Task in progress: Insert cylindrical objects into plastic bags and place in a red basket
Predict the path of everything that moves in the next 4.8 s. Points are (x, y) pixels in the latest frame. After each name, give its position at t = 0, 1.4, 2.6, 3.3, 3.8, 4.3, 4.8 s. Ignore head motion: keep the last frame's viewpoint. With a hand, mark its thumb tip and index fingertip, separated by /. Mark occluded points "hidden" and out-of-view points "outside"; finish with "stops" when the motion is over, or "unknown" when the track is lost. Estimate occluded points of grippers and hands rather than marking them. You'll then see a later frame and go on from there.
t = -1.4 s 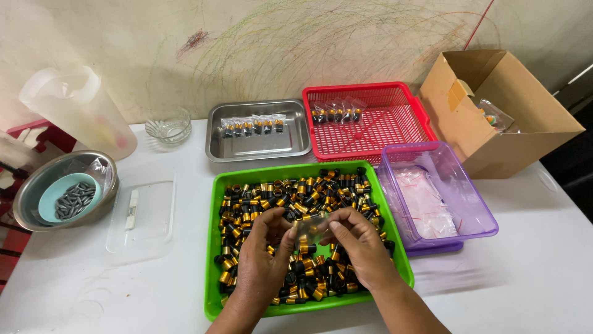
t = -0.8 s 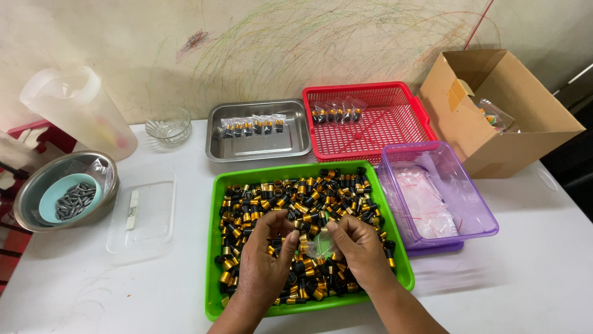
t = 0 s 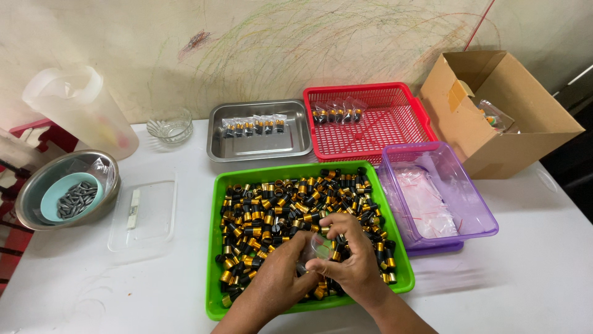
small clear plastic bag: (315, 251) (308, 246) hidden (302, 247) (282, 232) stops
left hand: (318, 270)/(321, 246) (320, 254)/(311, 236) (309, 269)/(320, 239) (315, 252)/(308, 231) (299, 233)/(282, 216) (299, 234)/(286, 218) (301, 235)/(288, 219)
right hand: (309, 265)/(329, 241) (318, 268)/(313, 271) (312, 277)/(299, 278) (329, 247)/(312, 243) (312, 204)/(296, 194) (307, 196)/(302, 191) (320, 188)/(301, 177)

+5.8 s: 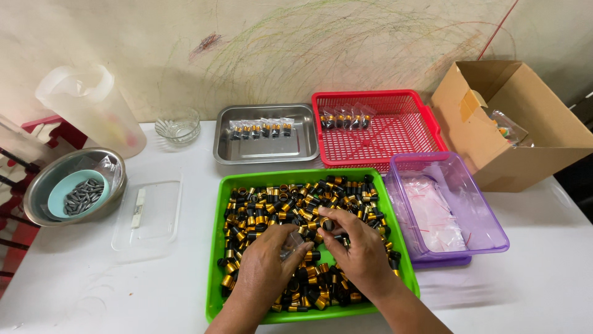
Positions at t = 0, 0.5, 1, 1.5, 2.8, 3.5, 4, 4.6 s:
black and gold cylindrical cap: (328, 225) (334, 217) (337, 213) (338, 211) (318, 232) (312, 240) (307, 244) (304, 246)
left hand: (309, 246)/(297, 230) (309, 246)/(298, 230) (311, 248)/(299, 231) (311, 248)/(299, 232) (313, 252)/(300, 231) (318, 257)/(307, 236) (315, 258)/(306, 238) (308, 257)/(305, 237)
right hand: (320, 235)/(324, 214) (332, 229)/(329, 206) (338, 221)/(338, 209) (337, 222)/(334, 203) (320, 240)/(327, 234) (311, 246)/(318, 242) (309, 247)/(317, 245) (300, 258)/(303, 253)

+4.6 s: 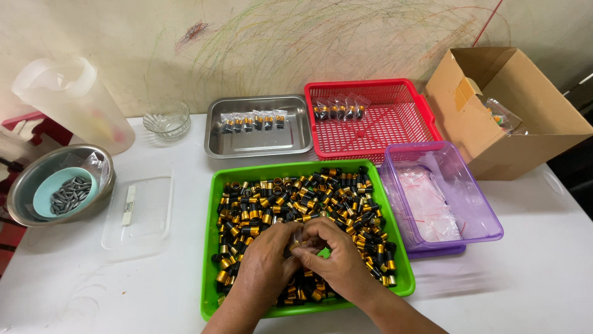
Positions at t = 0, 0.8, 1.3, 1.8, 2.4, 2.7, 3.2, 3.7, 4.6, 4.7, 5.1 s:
small clear plastic bag: (298, 240) (298, 235) (305, 227) (307, 228) (309, 233) (303, 239) stops
left hand: (304, 250)/(301, 230) (313, 248)/(300, 223) (303, 237)/(298, 223) (293, 231)/(291, 232) (294, 232)/(292, 232) (302, 236)/(299, 236) (306, 240)/(299, 239) (308, 242)/(302, 241) (307, 244)/(302, 245) (306, 244)/(302, 245) (300, 237)/(294, 240)
right hand: (295, 251)/(298, 246) (309, 235)/(300, 236) (321, 226)/(313, 226) (313, 232)/(311, 229) (319, 232)/(305, 238) (304, 246)/(294, 246) (309, 244)/(307, 236) (307, 243)/(311, 248) stops

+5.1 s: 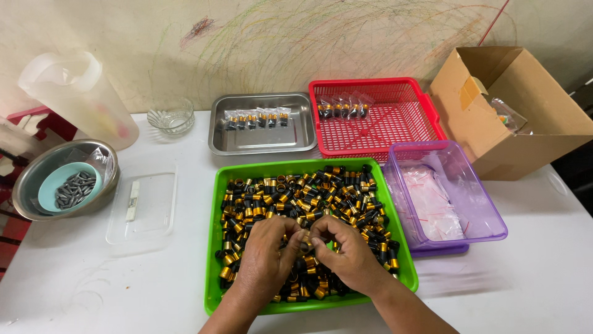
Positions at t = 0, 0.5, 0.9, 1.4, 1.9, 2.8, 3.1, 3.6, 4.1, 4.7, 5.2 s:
small clear plastic bag: (305, 241) (304, 239) (306, 238) (297, 234) (305, 232) (392, 101) (390, 97) (375, 109) stops
black and gold cylindrical cap: hidden (302, 242) (303, 240) (297, 245) (332, 195) (391, 111) (392, 105) (376, 113) stops
left hand: (303, 235)/(297, 238) (296, 229)/(294, 234) (297, 229)/(294, 234) (286, 227)/(283, 228) (303, 235)/(301, 231) (299, 232)/(295, 238) (305, 237)/(300, 243) (310, 248)/(303, 253) (310, 251)/(305, 255) (309, 240)/(303, 248) (311, 237)/(306, 242)
right hand: (313, 241)/(314, 246) (314, 237)/(316, 243) (316, 235)/(318, 240) (300, 252)/(293, 241) (306, 242)/(298, 227) (390, 111)/(392, 109) (389, 103)/(392, 105) (376, 112)/(379, 110) (375, 107)/(381, 109) (392, 103)/(398, 108) (421, 220)/(414, 196)

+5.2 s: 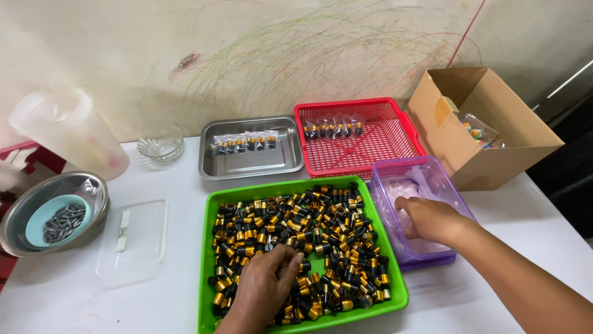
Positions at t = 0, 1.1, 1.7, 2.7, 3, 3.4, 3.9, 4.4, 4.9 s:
small clear plastic bag: hidden (399, 212) (300, 251) (299, 252) (302, 250) (302, 266) (304, 270) (306, 266) (302, 264)
left hand: (301, 259)/(296, 264) (299, 259)/(293, 263) (291, 259)/(290, 259) (282, 255)/(284, 251) (286, 256)/(284, 253) (285, 256)/(276, 235) (313, 285)/(311, 269) (302, 281)/(302, 262) (289, 256)/(291, 242)
right hand: (408, 234)/(400, 211) (405, 212)/(389, 221) (296, 265)/(296, 253) (316, 253)/(313, 248) (319, 250)/(315, 242) (318, 251)/(321, 266) (300, 272)/(315, 276) (300, 280)/(306, 245) (320, 265)/(299, 250)

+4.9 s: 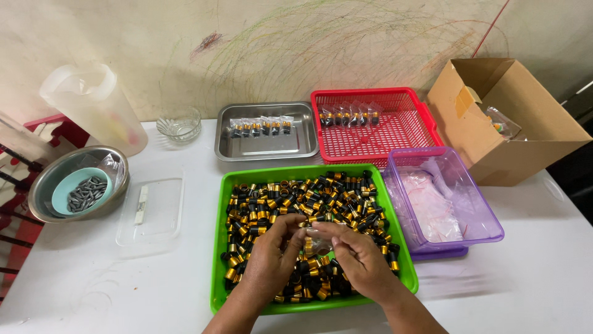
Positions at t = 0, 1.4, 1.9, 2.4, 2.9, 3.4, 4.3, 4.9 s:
small clear plastic bag: (316, 241) (312, 251) (296, 242) (280, 233) (265, 225) (285, 233) (274, 227) (231, 212)
left hand: (303, 233)/(305, 221) (324, 259)/(316, 236) (329, 262)/(314, 252) (325, 260)/(313, 249) (280, 224)/(273, 210) (306, 237)/(291, 220) (268, 211)/(287, 217) (212, 203)/(239, 196)
right hand: (334, 243)/(313, 227) (322, 261)/(311, 215) (325, 270)/(306, 222) (323, 275)/(305, 224) (402, 215)/(387, 195) (370, 216)/(362, 204) (323, 241)/(322, 227) (320, 246)/(317, 238)

